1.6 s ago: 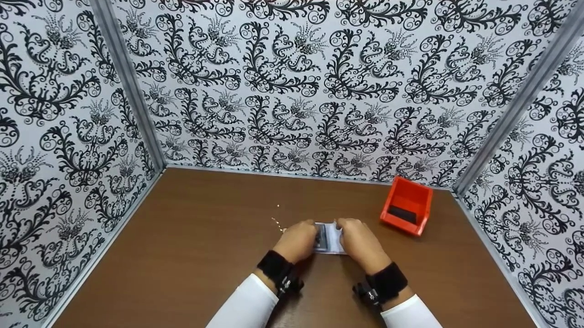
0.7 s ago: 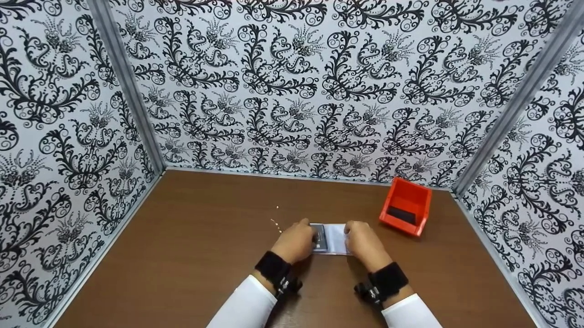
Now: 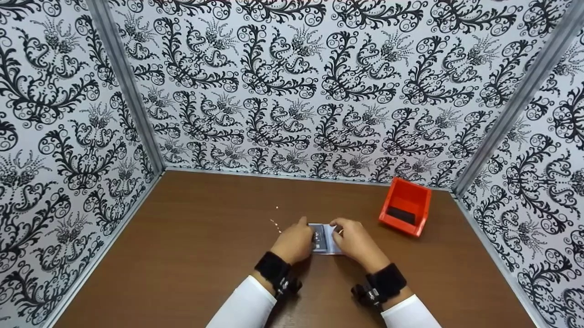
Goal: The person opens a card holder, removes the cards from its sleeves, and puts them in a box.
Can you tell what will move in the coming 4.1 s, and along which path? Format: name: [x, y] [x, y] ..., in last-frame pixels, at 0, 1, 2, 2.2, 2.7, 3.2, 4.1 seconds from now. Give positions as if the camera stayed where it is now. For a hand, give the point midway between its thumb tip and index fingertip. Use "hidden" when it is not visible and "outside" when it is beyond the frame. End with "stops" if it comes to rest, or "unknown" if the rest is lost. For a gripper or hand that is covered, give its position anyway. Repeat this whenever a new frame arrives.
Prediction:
black VIP card: [318, 238] [321, 236] [323, 236] [324, 235] [326, 235] [336, 231] [381, 205]
right hand: [334, 233] [337, 234] [334, 236] [335, 236] [333, 234] [344, 231] [390, 209]

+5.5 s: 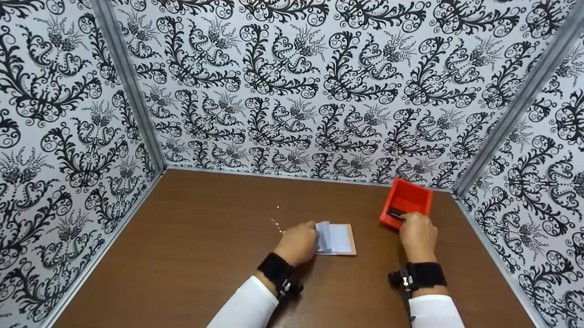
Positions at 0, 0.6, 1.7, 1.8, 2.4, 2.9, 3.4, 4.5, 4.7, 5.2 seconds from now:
right hand: [407, 221] [402, 223] [369, 216] [360, 219] [339, 232] [332, 246] [328, 248] [345, 236] [349, 240] [351, 245]

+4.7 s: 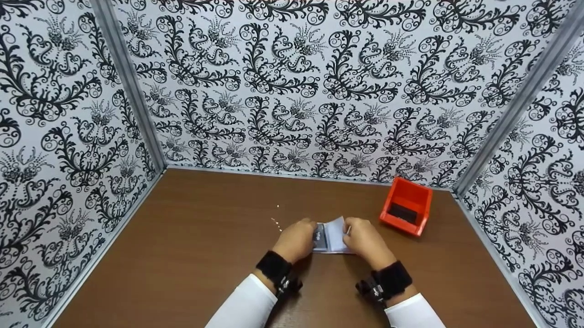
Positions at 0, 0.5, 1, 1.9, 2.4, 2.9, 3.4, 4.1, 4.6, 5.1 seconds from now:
black VIP card: [319, 236] [319, 236] [319, 236] [319, 236] [323, 235] [324, 234] [326, 234] [327, 234] [332, 233] [344, 223]
right hand: [349, 239] [351, 244] [342, 238] [332, 238] [334, 236] [334, 235] [334, 234] [333, 233] [339, 234] [352, 224]

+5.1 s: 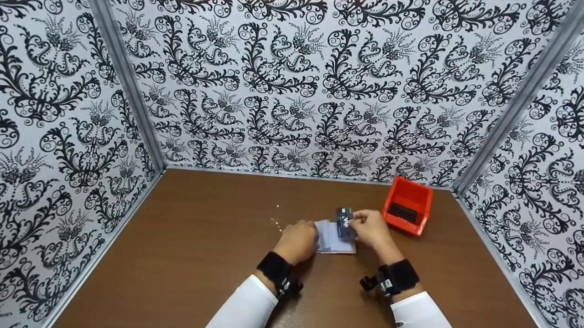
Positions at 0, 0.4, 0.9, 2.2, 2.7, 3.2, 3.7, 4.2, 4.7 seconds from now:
black VIP card: [344, 222] [354, 211] [382, 201] [397, 213] [397, 210] [403, 211] stops
right hand: [352, 223] [362, 212] [390, 205] [406, 218] [404, 219] [394, 211] [363, 219] [346, 231] [339, 235]

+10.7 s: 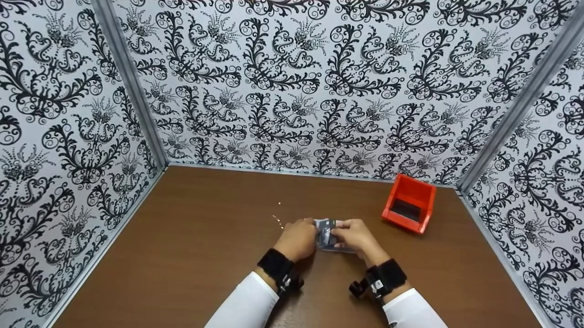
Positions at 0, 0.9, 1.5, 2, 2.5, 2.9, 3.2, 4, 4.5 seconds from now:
black VIP card: [328, 233] [367, 207] [407, 201] [400, 210] stops
right hand: [333, 234] [376, 209] [414, 206] [411, 215] [407, 218] [403, 213] [386, 208] [345, 229] [344, 231]

